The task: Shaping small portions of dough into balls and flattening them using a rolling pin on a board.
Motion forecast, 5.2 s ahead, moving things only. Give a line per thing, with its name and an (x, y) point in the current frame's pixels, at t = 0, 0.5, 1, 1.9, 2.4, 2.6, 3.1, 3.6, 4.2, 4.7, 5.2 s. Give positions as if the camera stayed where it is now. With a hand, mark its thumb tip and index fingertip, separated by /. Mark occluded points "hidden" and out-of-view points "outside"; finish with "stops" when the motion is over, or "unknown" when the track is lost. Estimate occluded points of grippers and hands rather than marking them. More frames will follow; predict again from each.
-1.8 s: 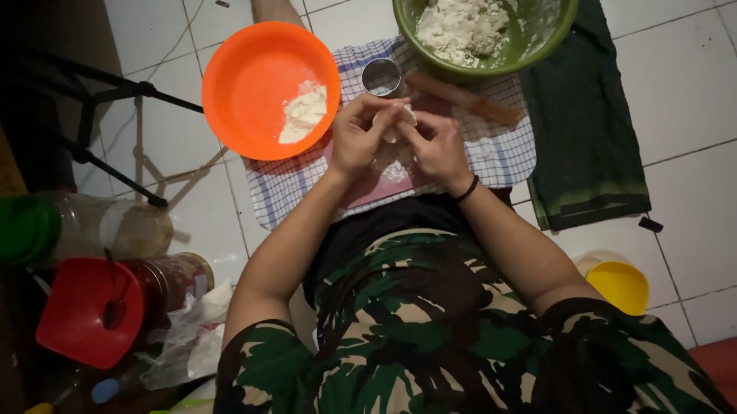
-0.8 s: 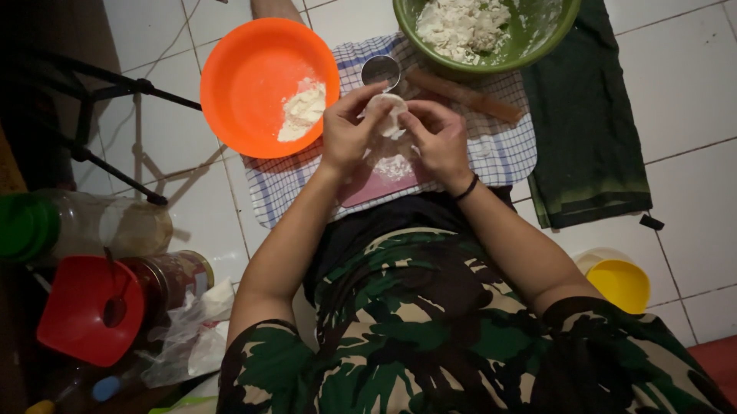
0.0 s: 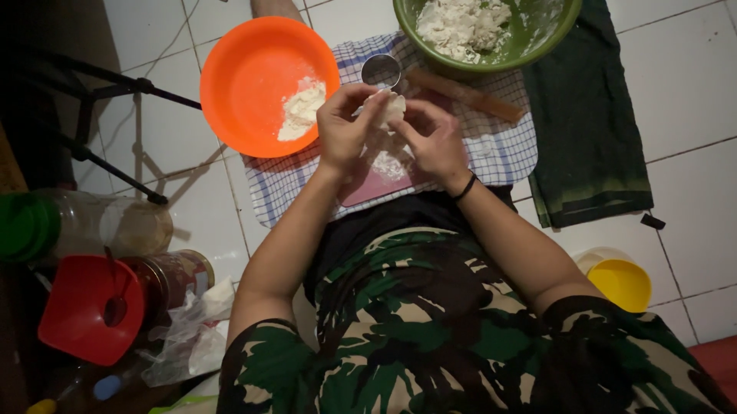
small white dough piece: (389, 109) (389, 120) (397, 107) (390, 105) (385, 107) (393, 106) (397, 109) (395, 119) (402, 107) (411, 103) (412, 106)
left hand: (387, 93)/(381, 87) (393, 106)/(391, 98) (362, 93)/(379, 75) (377, 104)/(379, 89) (390, 118)/(384, 86) (387, 112)/(386, 85) (397, 116)/(390, 86) (394, 111)/(394, 98) (395, 113)/(389, 94) (399, 116)/(391, 89) (406, 118)/(400, 99)
right hand: (392, 122)/(398, 102) (396, 113)/(396, 110) (406, 121)/(408, 110) (391, 127)/(404, 92) (390, 132)/(398, 98) (400, 122)/(406, 92) (402, 116)/(412, 87) (405, 115)/(405, 113) (401, 112)/(408, 94) (411, 109)/(422, 90) (415, 105)/(423, 93)

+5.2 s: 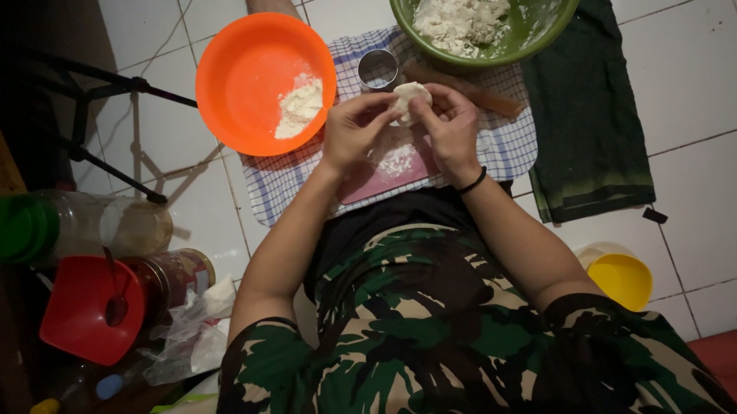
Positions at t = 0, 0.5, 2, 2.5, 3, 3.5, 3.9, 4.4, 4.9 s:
small white dough piece: (410, 101) (406, 100) (400, 109) (398, 115) (397, 112) (395, 120) (393, 116) stops
left hand: (404, 113)/(398, 94) (403, 114)/(398, 102) (390, 99)/(386, 90) (396, 107)/(392, 97) (396, 106)/(393, 91) (396, 112)/(396, 104) (398, 108)/(394, 99) (400, 113)/(397, 103) (390, 100)/(388, 83)
right hand: (413, 100)/(421, 88) (407, 104)/(416, 91) (404, 101)/(405, 92) (394, 110)/(397, 106) (407, 102)/(407, 97) (396, 110)/(398, 105) stops

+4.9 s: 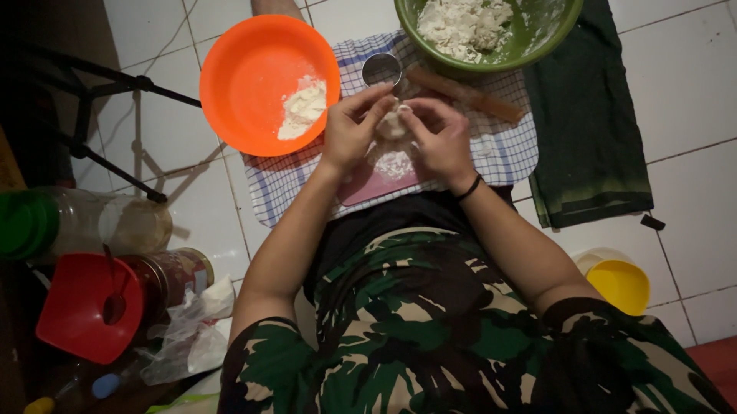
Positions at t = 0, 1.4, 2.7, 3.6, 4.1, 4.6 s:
small white dough piece: (393, 120) (399, 111) (417, 119) (410, 107) (401, 121) (379, 99)
left hand: (395, 102)/(394, 86) (399, 116)/(398, 96) (414, 133)/(398, 83) (410, 135)/(401, 90) (415, 135)/(413, 99) (386, 112)/(382, 85)
right hand: (400, 114)/(401, 104) (390, 129)/(401, 85) (410, 112)/(403, 102) (420, 87)/(394, 96) (414, 106)/(387, 94) (419, 148)/(414, 135)

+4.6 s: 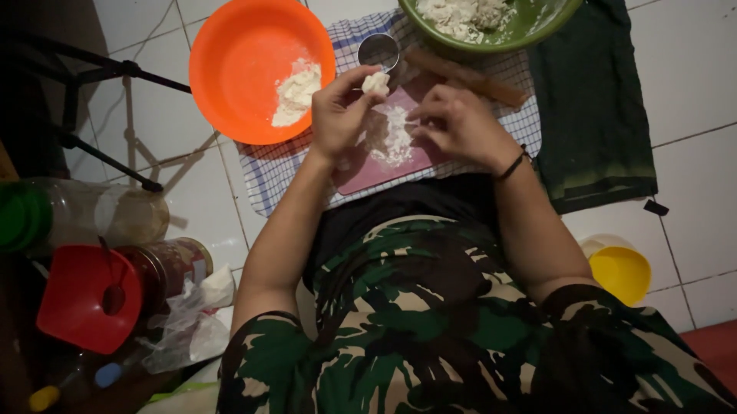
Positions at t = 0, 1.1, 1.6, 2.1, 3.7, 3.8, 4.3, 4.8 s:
small white dough piece: (375, 84) (398, 107) (404, 90) (399, 94) (388, 96) (390, 97) (393, 100) (382, 93)
left hand: (382, 97)/(379, 69) (401, 116)/(397, 93) (408, 109)/(409, 84) (409, 109)/(404, 83) (393, 113)/(392, 89) (389, 111)/(390, 86) (394, 113)/(395, 90) (386, 101)/(392, 85)
right hand: (416, 135)/(411, 121) (403, 110)/(404, 96) outside unknown

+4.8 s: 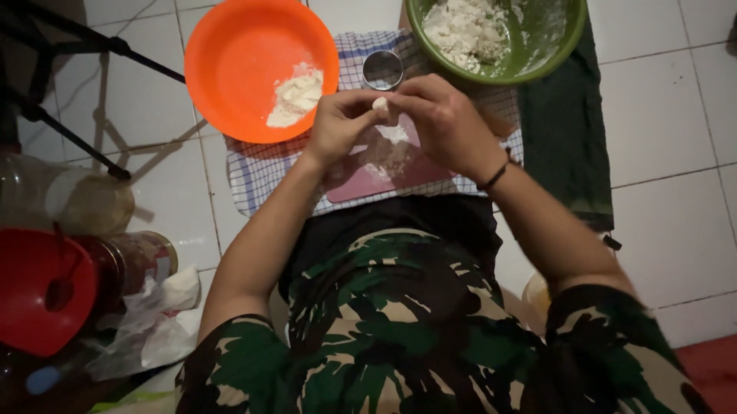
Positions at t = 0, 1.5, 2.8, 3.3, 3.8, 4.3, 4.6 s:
small white dough piece: (382, 107) (420, 95) (397, 95) (409, 108) hidden hidden hidden
left hand: (384, 115)/(391, 102) (372, 88)/(380, 95) (380, 95)/(387, 102) stops
right hand: (402, 114)/(386, 101) (437, 80)/(421, 82) (402, 96)/(397, 82) (412, 103)/(406, 93) (443, 84)/(437, 135) (414, 97)/(409, 83) (459, 80)/(438, 128)

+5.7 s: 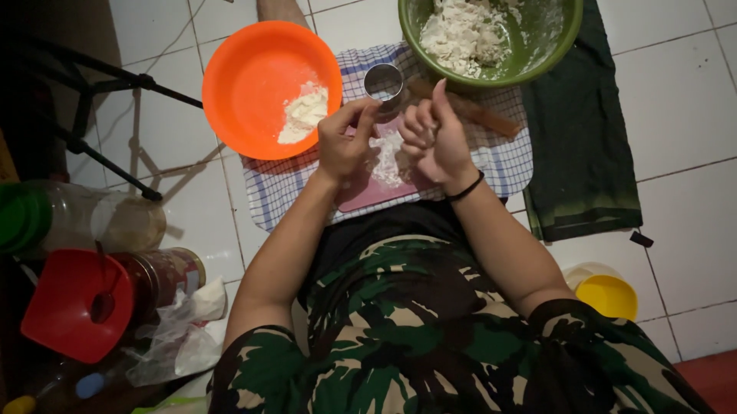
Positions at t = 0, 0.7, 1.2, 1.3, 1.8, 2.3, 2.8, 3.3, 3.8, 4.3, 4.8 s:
small white dough piece: hidden (407, 124) (400, 124) (399, 124) (391, 124) (388, 121) (383, 126) (376, 132) (380, 122) (386, 116) (380, 126)
left hand: (374, 107)/(384, 107) (369, 103)/(381, 99) (371, 104)/(380, 100) (373, 104)/(381, 100) (374, 120)/(374, 98) (380, 131)/(373, 99) (379, 127)/(382, 111) (383, 130)/(377, 115) (375, 124)/(368, 112) (381, 129)/(381, 112) (380, 128)/(376, 119)
right hand: (439, 86)/(431, 125) (419, 102)/(396, 90) (455, 87)/(437, 138) (456, 90)/(438, 141) (391, 115)/(383, 95) (385, 124)/(373, 113) (380, 124)/(367, 118) (375, 126)/(365, 120) (370, 141)/(377, 93) (384, 128)/(388, 102) (387, 124)/(379, 108)

